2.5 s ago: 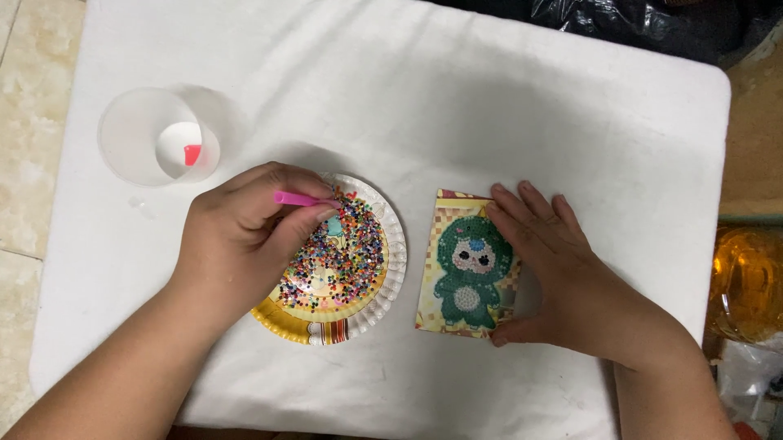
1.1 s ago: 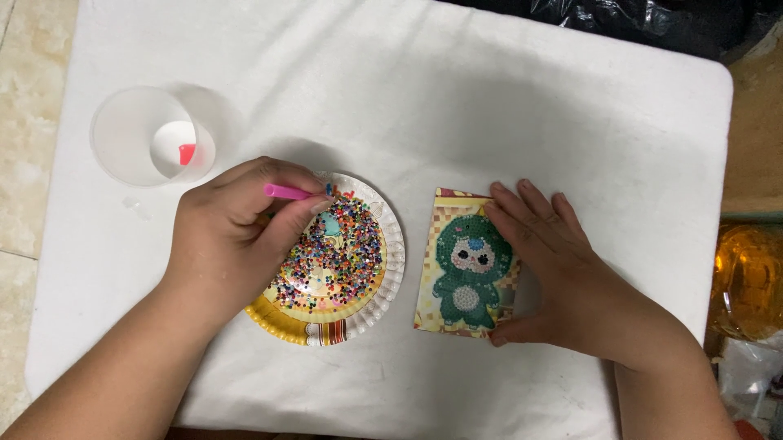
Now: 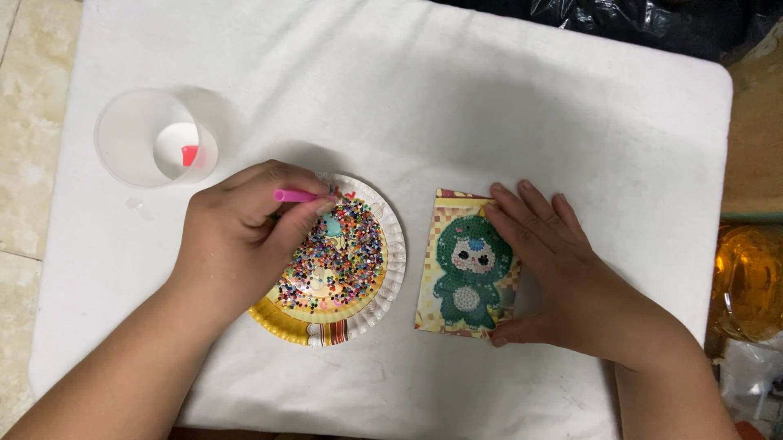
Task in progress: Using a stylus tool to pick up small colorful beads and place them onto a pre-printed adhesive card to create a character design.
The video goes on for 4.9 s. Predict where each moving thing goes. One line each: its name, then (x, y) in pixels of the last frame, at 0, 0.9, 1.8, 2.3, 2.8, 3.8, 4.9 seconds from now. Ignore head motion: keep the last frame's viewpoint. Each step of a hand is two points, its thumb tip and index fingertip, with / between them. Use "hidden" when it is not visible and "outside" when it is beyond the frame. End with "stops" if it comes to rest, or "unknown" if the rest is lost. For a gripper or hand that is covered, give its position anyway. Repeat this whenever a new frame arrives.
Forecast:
pink stylus pen: (302, 197) (298, 195) (286, 193) (465, 248) (479, 258) (479, 257) (223, 232)
left hand: (324, 199)/(325, 203) (322, 197)/(321, 200) (316, 197)/(319, 198) (478, 266)/(477, 254) (489, 270)/(488, 259) (488, 268)/(487, 257) (250, 244)/(245, 234)
right hand: (493, 340)/(486, 204) (490, 342)/(484, 204) (491, 341)/(486, 204) (475, 339)/(488, 206) (478, 337)/(490, 206) (475, 338)/(488, 206) (483, 338)/(483, 202)

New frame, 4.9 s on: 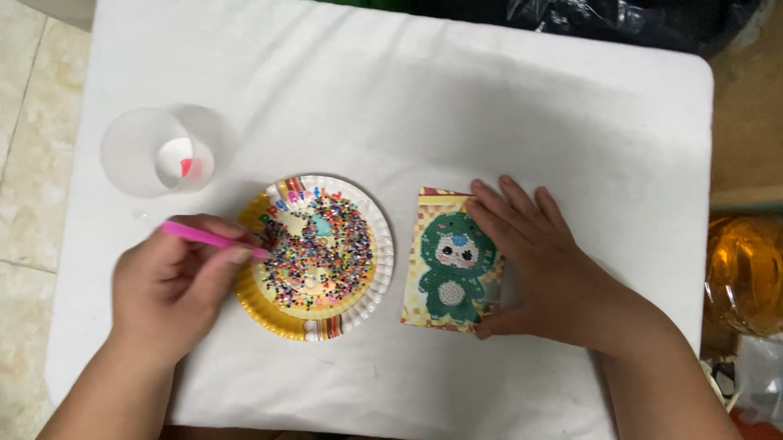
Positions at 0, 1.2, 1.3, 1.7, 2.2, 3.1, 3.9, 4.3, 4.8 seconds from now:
pink stylus pen: (217, 240) (254, 272) (246, 270) (256, 272) (280, 270) (460, 256) (262, 201) (222, 223) (232, 233)
left hand: (243, 250)/(237, 241) (276, 278)/(282, 278) (273, 276)/(281, 277) (275, 276)/(285, 278) (306, 280)/(312, 272) (474, 269)/(466, 256) (301, 214)/(301, 190) (242, 228)/(246, 239) (246, 242)/(253, 259)

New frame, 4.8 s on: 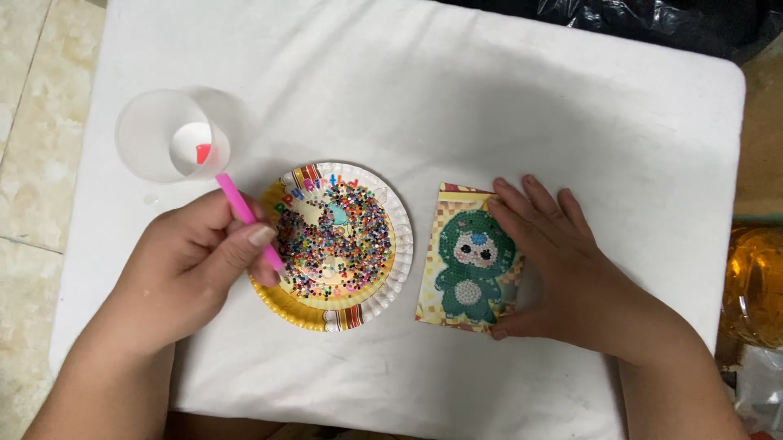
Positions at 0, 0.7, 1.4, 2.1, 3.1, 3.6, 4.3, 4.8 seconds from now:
pink stylus pen: (250, 222) (269, 245) (244, 214) (291, 236) (259, 216) (306, 245) (282, 232) (287, 239)
paper plate of colorful beads: (329, 247) (329, 247) (329, 247) (343, 254) stops
left hand: (264, 232)/(270, 250) (287, 261)/(267, 276) (265, 220)/(276, 232) (302, 244)/(322, 236) (284, 223)/(281, 222) (317, 251)/(330, 260) (294, 234)/(316, 238) (298, 242)/(325, 244)

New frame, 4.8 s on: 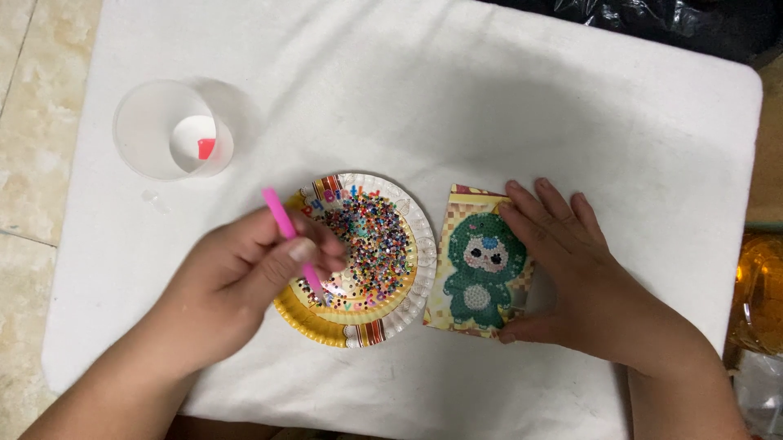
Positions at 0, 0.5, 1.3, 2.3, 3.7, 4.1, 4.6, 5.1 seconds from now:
pink stylus pen: (294, 243) (312, 252) (263, 230) (264, 234) (286, 216) (359, 297) (374, 306) (381, 292)
left hand: (306, 246)/(333, 248) (322, 252)/(352, 241) (277, 225)/(288, 247) (279, 233)/(297, 256) (295, 234)/(332, 235) (358, 314)/(381, 283) (380, 318)/(389, 288) (383, 304)/(374, 288)

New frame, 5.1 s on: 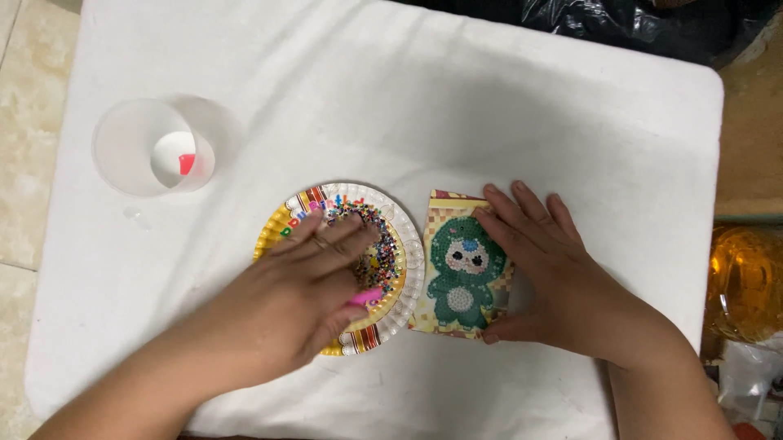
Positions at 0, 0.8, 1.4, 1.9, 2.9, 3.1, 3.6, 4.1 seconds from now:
pink stylus pen: (362, 298) (381, 292) (347, 267) (344, 263) (298, 209) (292, 199) (288, 209) (310, 221)
left hand: (365, 310)/(356, 295) (384, 303)/(382, 271) (348, 278)/(341, 268) (345, 282)/(361, 253) (301, 225)/(314, 238) (298, 216)/(313, 227) (307, 212)/(320, 220) (329, 227)/(327, 226)

